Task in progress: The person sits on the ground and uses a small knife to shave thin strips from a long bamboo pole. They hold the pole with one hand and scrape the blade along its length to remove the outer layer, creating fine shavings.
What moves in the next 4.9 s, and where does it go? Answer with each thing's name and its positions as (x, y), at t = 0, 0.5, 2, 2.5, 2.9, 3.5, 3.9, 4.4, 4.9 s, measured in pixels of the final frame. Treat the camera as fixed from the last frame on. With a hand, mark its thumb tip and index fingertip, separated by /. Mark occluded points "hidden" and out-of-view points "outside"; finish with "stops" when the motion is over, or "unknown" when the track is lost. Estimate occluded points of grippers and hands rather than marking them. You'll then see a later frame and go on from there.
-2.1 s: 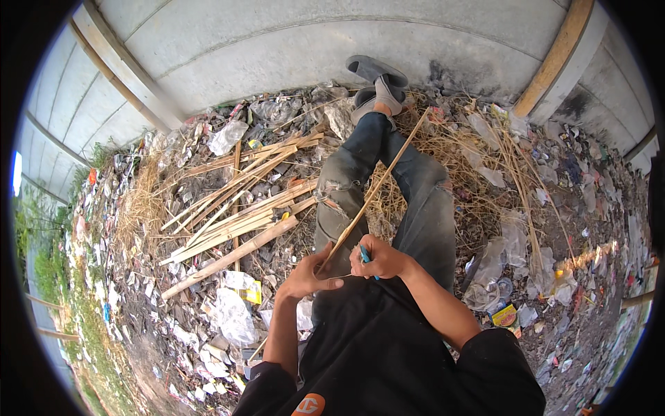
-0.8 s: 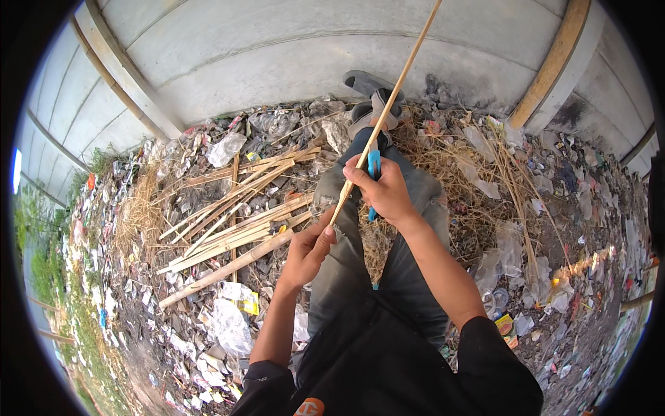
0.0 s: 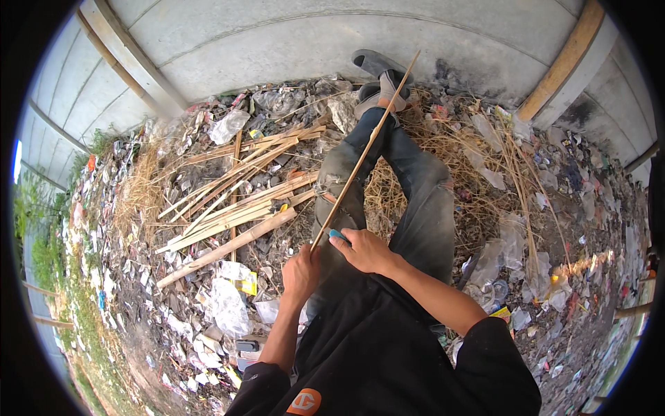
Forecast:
long flat bamboo strip: (366, 152) (362, 177) (296, 221) (328, 230) (330, 229) (325, 240) (327, 233) (321, 236) (329, 228)
blue utility knife: (339, 236) (341, 228) (364, 225) (380, 178) (342, 237) (357, 200) (353, 201) (373, 177) (340, 231)
left hand: (316, 251)/(310, 254) (305, 276)/(297, 277) (279, 230)/(252, 195) (307, 270)/(304, 259) (317, 258)/(314, 260) (291, 302)/(288, 305) (295, 290)/(292, 296) (274, 309)/(273, 307) (282, 300)/(280, 301)
right hand: (333, 236)/(347, 243) (332, 233)/(346, 239) (368, 221)/(371, 211) (376, 190)/(386, 176) (333, 240)/(349, 241) (348, 202)/(367, 213) (345, 202)/(364, 209) (365, 183)/(384, 188) (340, 227)/(358, 226)

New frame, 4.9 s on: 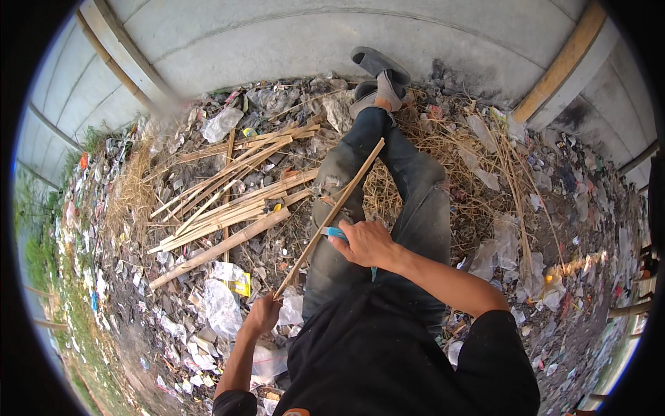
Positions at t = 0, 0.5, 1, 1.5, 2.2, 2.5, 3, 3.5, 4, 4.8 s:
long flat bamboo strip: (323, 228) (322, 227) (322, 221) (321, 221) (321, 218) (313, 219) (313, 222) stops
blue utility knife: (336, 232) (362, 183) (347, 200) (361, 170) (382, 150) (355, 177) (348, 189) (344, 204) (372, 165) (371, 154)
left hand: (277, 301)/(274, 302) (275, 303)/(271, 308) (281, 300)/(275, 316) (275, 297)/(267, 314) (274, 294)/(265, 309) (268, 297)/(263, 309) (268, 304)/(261, 318) (266, 308)/(260, 320) (264, 309)/(256, 321) (265, 308)/(261, 316)
right hand: (335, 228)/(353, 226) (357, 184)/(371, 186) (341, 205)/(355, 201) (349, 180)/(360, 181) (373, 152)/(384, 157) (364, 167)/(376, 170) (349, 180)/(362, 181) (340, 203)/(352, 201) (378, 159)/(378, 178) (373, 150)/(374, 169)

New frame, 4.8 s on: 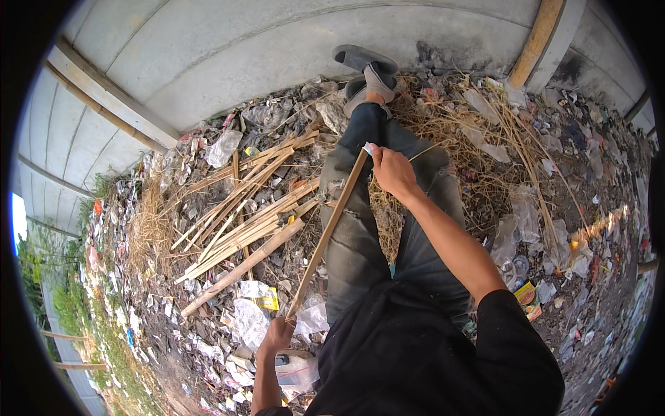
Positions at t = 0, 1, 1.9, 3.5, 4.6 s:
long flat bamboo strip: (327, 231) (333, 230) (338, 224) (339, 229) (343, 234)
blue utility knife: (371, 151) (368, 152) (360, 174) (357, 211) (369, 195)
left hand: (292, 319)/(290, 327) (308, 297)/(304, 306) (326, 259)/(324, 267) (336, 247)/(327, 253) (338, 265)/(323, 242)
right hand: (372, 147)/(378, 165) (365, 151)/(375, 171) (355, 175)/(367, 194) (340, 221)/(360, 221) (351, 201)/(361, 204)

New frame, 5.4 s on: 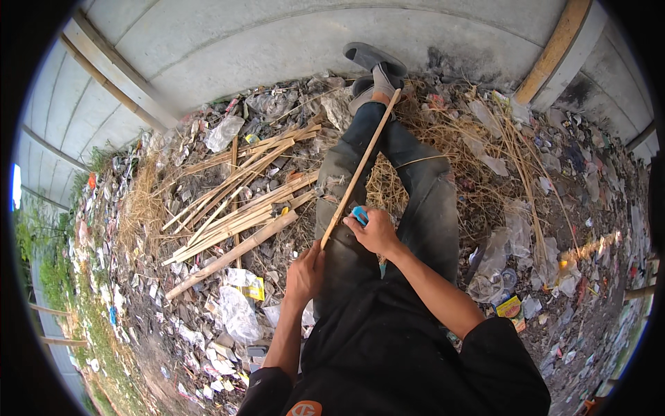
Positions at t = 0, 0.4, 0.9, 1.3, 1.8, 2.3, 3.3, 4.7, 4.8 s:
long flat bamboo strip: (335, 222) (327, 229) (321, 237) (325, 236) (326, 237) (329, 233) (328, 230) (343, 212) (343, 211)
blue utility knife: (361, 216) (383, 174) (358, 187) (347, 207) (360, 188) (330, 241) (361, 190) (326, 266) (326, 271)
left hand: (322, 253)/(319, 239) (314, 257)/(311, 246) (307, 264)/(304, 252) (312, 262)/(311, 253) (320, 256)/(315, 248) (322, 253)/(319, 241) (301, 244)/(305, 248) (319, 277)/(318, 283) (320, 279)/(316, 286)
right hand: (346, 219)/(356, 221) (382, 173)/(387, 180) (360, 182)/(369, 197) (347, 203)/(358, 216) (357, 184)/(364, 203) (332, 233)/(346, 243) (342, 192)/(357, 192) (323, 263)/(338, 268) (324, 268)/(343, 279)

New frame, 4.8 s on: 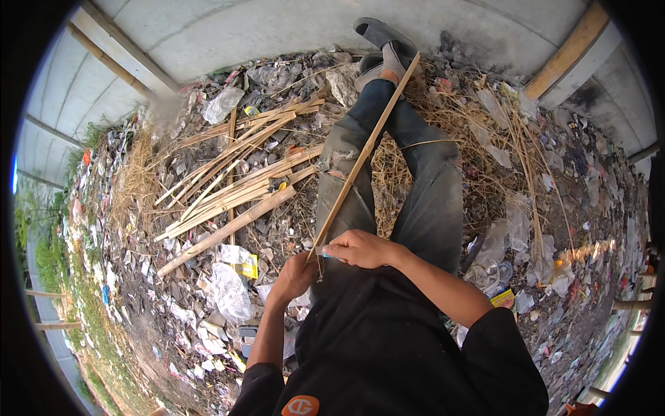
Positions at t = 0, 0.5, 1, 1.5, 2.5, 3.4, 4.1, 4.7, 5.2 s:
long flat bamboo strip: (345, 189) (346, 182) (346, 186) (350, 185) (362, 164) (365, 158) (367, 152) (361, 161) (388, 148)
blue utility knife: (325, 252) (353, 192) (349, 190) (353, 190) (357, 180) (369, 153) (369, 145) (324, 227) (372, 190)
left hand: (317, 259)/(313, 266) (322, 235)/(309, 236) (220, 257)/(224, 256) (288, 303)/(287, 301) (308, 274)/(305, 270) (308, 267)/(305, 263) (306, 263)/(304, 262) (316, 254)/(314, 255) (343, 238)/(344, 231)
right hand: (324, 249)/(342, 261) (332, 194)/(354, 202) (332, 193)/(355, 199) (339, 192)/(358, 193) (357, 179)/(367, 192) (369, 151)/(378, 167) (369, 144)/(378, 161) (326, 228)/(341, 238) (347, 192)/(364, 177)

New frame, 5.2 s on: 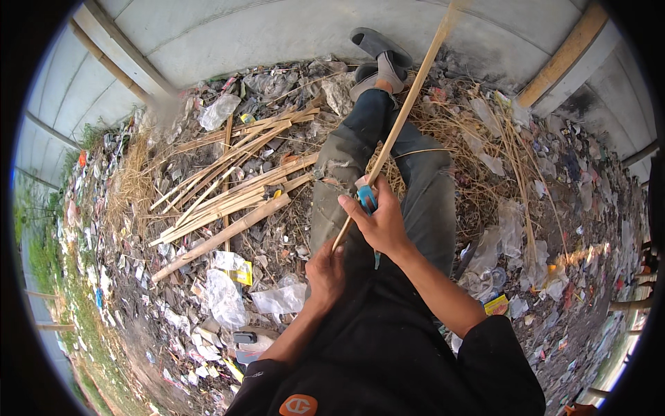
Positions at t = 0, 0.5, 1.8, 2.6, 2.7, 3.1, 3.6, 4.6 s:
long flat bamboo strip: (382, 158) (267, 160) (327, 240) (315, 251) (316, 259) (311, 249) (314, 244) (322, 261)
blue utility knife: (367, 199) (382, 197) (359, 204) (363, 185) (395, 150) (358, 199) (333, 232) (371, 192)
left hand: (337, 246)/(339, 239) (293, 263)/(271, 245) (331, 249)/(316, 238) (317, 261)/(303, 250) (317, 270)/(303, 255) (313, 258)/(305, 248) (317, 256)/(303, 243) (319, 267)/(323, 265)
right hand: (342, 201)/(358, 186) (374, 199)/(381, 190) (356, 208)/(368, 208) (357, 188)/(370, 190) (388, 148)/(397, 159) (353, 203)/(362, 203) (333, 235)/(343, 224) (366, 195)/(373, 195)

